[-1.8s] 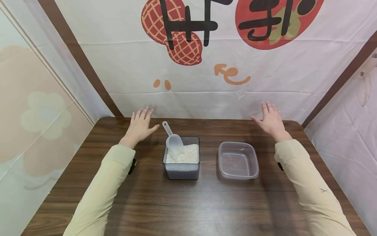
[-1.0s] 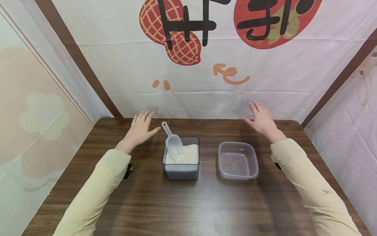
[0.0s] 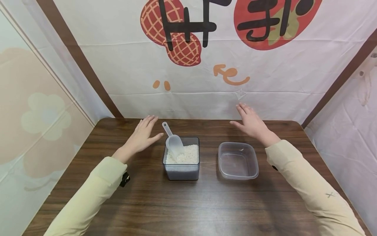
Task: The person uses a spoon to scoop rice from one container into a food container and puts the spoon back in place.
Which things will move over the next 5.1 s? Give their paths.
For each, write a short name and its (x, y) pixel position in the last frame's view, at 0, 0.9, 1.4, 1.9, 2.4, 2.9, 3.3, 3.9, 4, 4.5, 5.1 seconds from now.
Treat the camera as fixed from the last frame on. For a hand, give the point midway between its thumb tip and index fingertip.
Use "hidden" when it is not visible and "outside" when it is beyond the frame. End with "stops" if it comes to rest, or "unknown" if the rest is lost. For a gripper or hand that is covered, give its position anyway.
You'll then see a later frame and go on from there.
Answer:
left hand: (153, 126) (153, 131) (154, 133) (155, 135) (158, 138) (161, 141) (161, 142) (163, 145) stops
right hand: (226, 114) (216, 117) (211, 119) (206, 120) (200, 119) (193, 119) unknown

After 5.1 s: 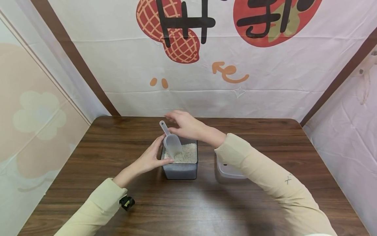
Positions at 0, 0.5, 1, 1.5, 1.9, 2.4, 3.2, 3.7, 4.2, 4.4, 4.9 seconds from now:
translucent plastic scoop: (171, 141) (171, 141) (171, 141) (171, 142) (172, 142) (174, 142) (178, 145) (180, 147) stops
right hand: (159, 122) (158, 123) (154, 126) (153, 126) (156, 126) (159, 127) (167, 133) (174, 139) (177, 143) (179, 146) (181, 143)

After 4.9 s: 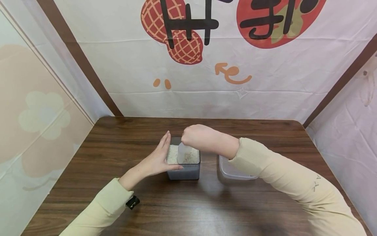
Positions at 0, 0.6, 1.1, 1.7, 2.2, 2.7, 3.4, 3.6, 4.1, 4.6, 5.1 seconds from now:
translucent plastic scoop: (184, 149) (187, 144) (192, 140) (195, 137) (196, 137) (196, 137) (196, 139) (197, 140) (196, 140) (194, 142) (191, 145)
right hand: (184, 143) (188, 138) (195, 134) (200, 132) (200, 128) (198, 127) (194, 128) (193, 128) (189, 129) (186, 134) (185, 137)

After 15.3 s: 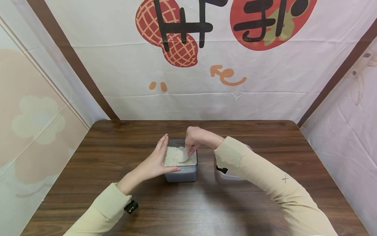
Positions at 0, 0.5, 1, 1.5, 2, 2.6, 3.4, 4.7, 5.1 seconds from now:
translucent plastic scoop: (182, 154) (181, 155) (181, 155) (181, 154) (181, 153) (181, 151) (182, 148) (189, 144) (194, 142)
right hand: (182, 151) (176, 149) (180, 149) (181, 148) (182, 147) (185, 146) (189, 144) (198, 141) (204, 141)

